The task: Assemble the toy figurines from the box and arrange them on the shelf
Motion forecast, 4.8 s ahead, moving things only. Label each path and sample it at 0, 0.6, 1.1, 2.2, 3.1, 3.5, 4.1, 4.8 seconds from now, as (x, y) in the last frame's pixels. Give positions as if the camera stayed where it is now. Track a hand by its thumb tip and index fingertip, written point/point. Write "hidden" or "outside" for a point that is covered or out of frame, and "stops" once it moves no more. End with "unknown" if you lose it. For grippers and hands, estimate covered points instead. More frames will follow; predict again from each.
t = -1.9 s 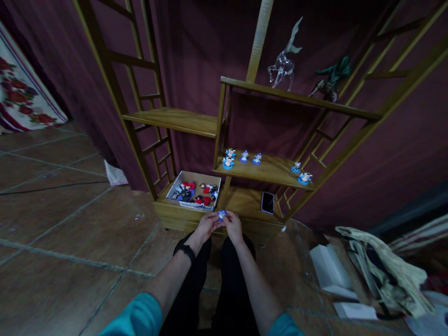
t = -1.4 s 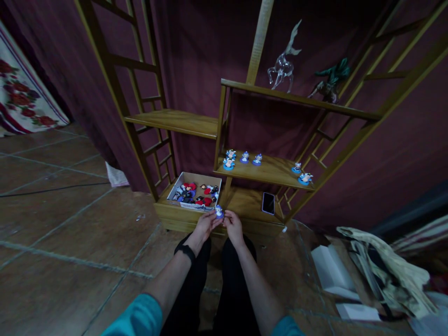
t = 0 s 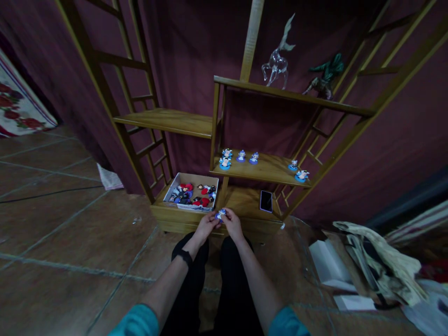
small purple and white figurine on a round base: (221, 214) (222, 214) (224, 214) (226, 207) (265, 177) (284, 158) (280, 160) (282, 162)
left hand: (221, 220)/(218, 213) (222, 222)/(221, 214) (222, 222)/(221, 214) (219, 216)/(220, 213) (216, 216)/(218, 211) (215, 214)/(216, 209) stops
right hand: (223, 216)/(222, 209) (223, 216)/(222, 210) (225, 216)/(225, 209) (229, 209)/(228, 202) (268, 179)/(268, 171) (285, 157)/(283, 152) (281, 160)/(278, 156) (285, 160)/(281, 158)

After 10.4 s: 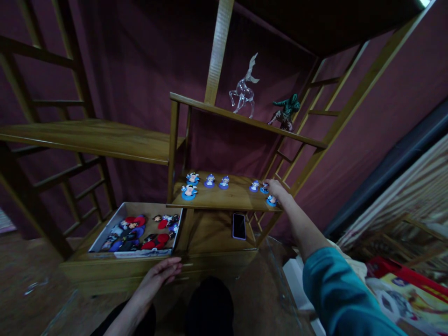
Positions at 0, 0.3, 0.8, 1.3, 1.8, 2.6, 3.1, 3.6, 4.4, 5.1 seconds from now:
left hand: (178, 265)/(181, 261) (178, 265)/(181, 261) (179, 265)/(182, 262) (178, 265)/(181, 263) (179, 266)/(182, 264) (179, 267)/(181, 265) (178, 268)/(180, 265) (161, 270)/(164, 266) (120, 224)/(120, 220) (135, 227)/(137, 218)
right hand: (266, 187)/(263, 185) (266, 188)/(263, 186) (258, 183)/(254, 176) (256, 186)/(252, 182) (256, 186)/(252, 183) (257, 181)/(253, 175) (249, 232)/(244, 224) (198, 269)/(190, 267) (159, 254)/(149, 255) (158, 248)/(149, 249)

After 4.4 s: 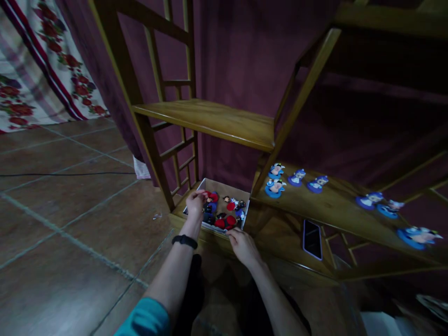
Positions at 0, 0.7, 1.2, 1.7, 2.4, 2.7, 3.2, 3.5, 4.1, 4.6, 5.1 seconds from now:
small white and purple figurine with a dark top: (241, 215) (241, 215) (241, 215) (241, 215) (236, 197) (240, 218) (243, 222) (240, 222) (242, 224) (245, 248) (249, 259)
round purple figurine base: (213, 207) (213, 207) (213, 207) (213, 207) (213, 207) (213, 207) (213, 207) (215, 205) (221, 201) (231, 241) (240, 255)
left hand: (204, 196)/(204, 193) (212, 201)/(213, 193) unknown
right hand: (232, 237)/(224, 234) (232, 231)/(224, 229) (231, 229)/(224, 226) (231, 228)/(225, 228) (237, 227)/(233, 213) (234, 226)/(241, 210) (238, 226)/(240, 223) (235, 224)/(237, 218) (236, 225)/(238, 221) (250, 246)/(249, 243) (249, 262)/(251, 251)

